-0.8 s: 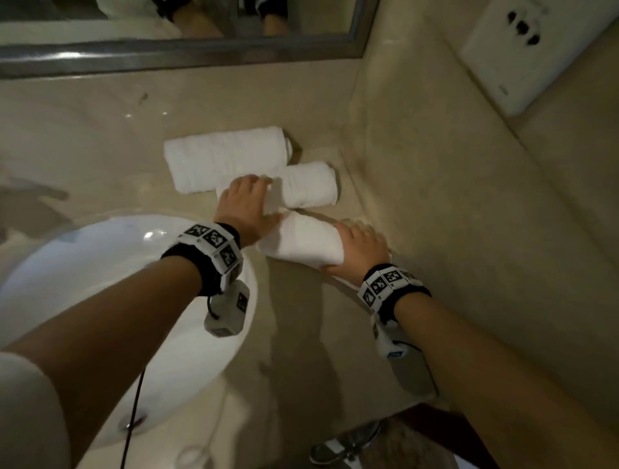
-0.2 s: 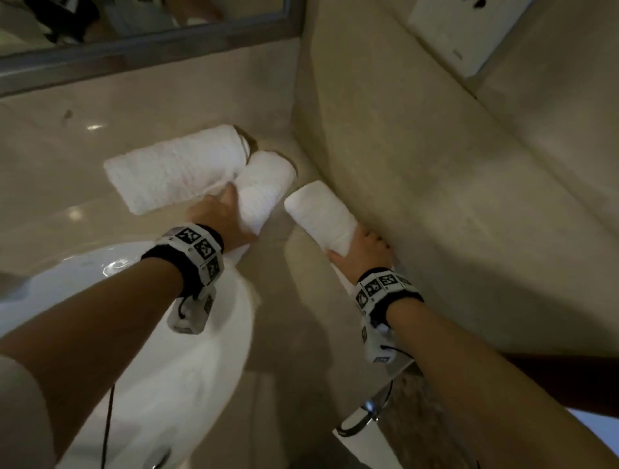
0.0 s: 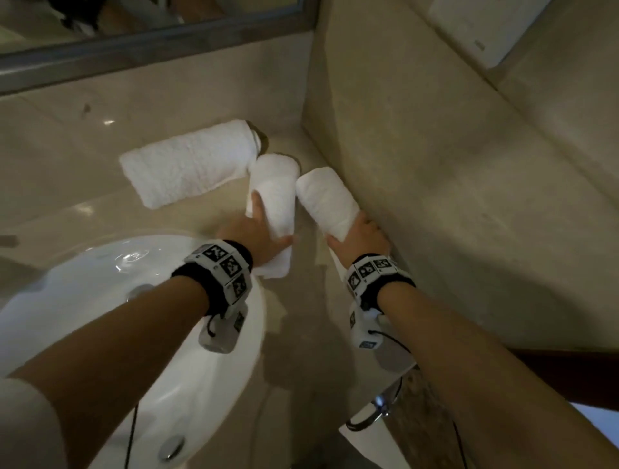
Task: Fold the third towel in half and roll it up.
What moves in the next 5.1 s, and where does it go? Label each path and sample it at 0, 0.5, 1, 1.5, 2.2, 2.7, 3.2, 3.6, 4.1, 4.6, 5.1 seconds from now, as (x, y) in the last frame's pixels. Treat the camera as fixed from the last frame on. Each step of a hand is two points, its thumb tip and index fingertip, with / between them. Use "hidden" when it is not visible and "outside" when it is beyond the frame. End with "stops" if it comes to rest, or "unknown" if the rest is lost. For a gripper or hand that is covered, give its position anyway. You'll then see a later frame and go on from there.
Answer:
rolled white towel: (339, 215) (317, 183) (312, 154) (322, 159) (312, 150) stops
rolled white towel: (273, 213) (282, 191) (284, 174) (289, 181) (286, 177) (282, 169) stops
larger rolled white towel: (191, 162) (191, 162) (191, 162) (191, 162) (191, 162) (177, 160) (176, 168) (196, 179) (226, 191) (246, 189) (247, 188)
left hand: (295, 238)/(254, 191) (308, 207)/(263, 184) (307, 182)/(269, 168) (291, 179)/(256, 153) (295, 174)/(258, 149) (237, 149)/(225, 139) (180, 191)/(147, 153) (202, 195)/(164, 170) (234, 195)/(212, 196) (258, 192)/(222, 191) (252, 180)/(212, 146)
right hand: (324, 236)/(362, 219) (315, 182)/(338, 162) (309, 162)/(326, 139) (328, 192)/(332, 163) (333, 188)/(327, 160) (331, 197)/(326, 164) (249, 205)/(241, 186) (222, 199)/(229, 175) (242, 186)/(242, 164) (271, 171)/(264, 150) (273, 181)/(272, 156)

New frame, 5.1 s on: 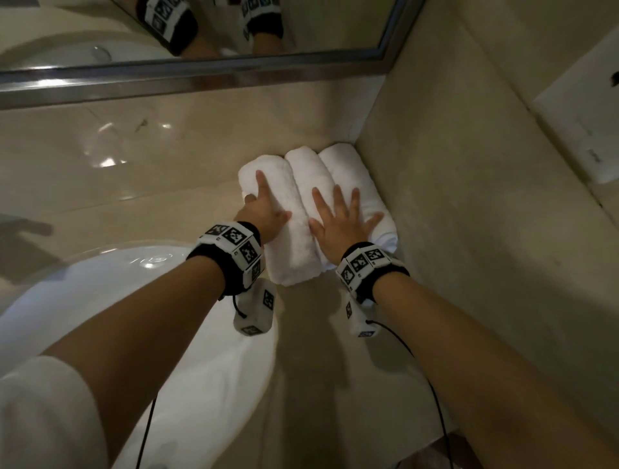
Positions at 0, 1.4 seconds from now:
left hand: (289, 212)/(256, 169) (295, 262)/(296, 203)
right hand: (310, 217)/(314, 190) (317, 264)/(335, 208)

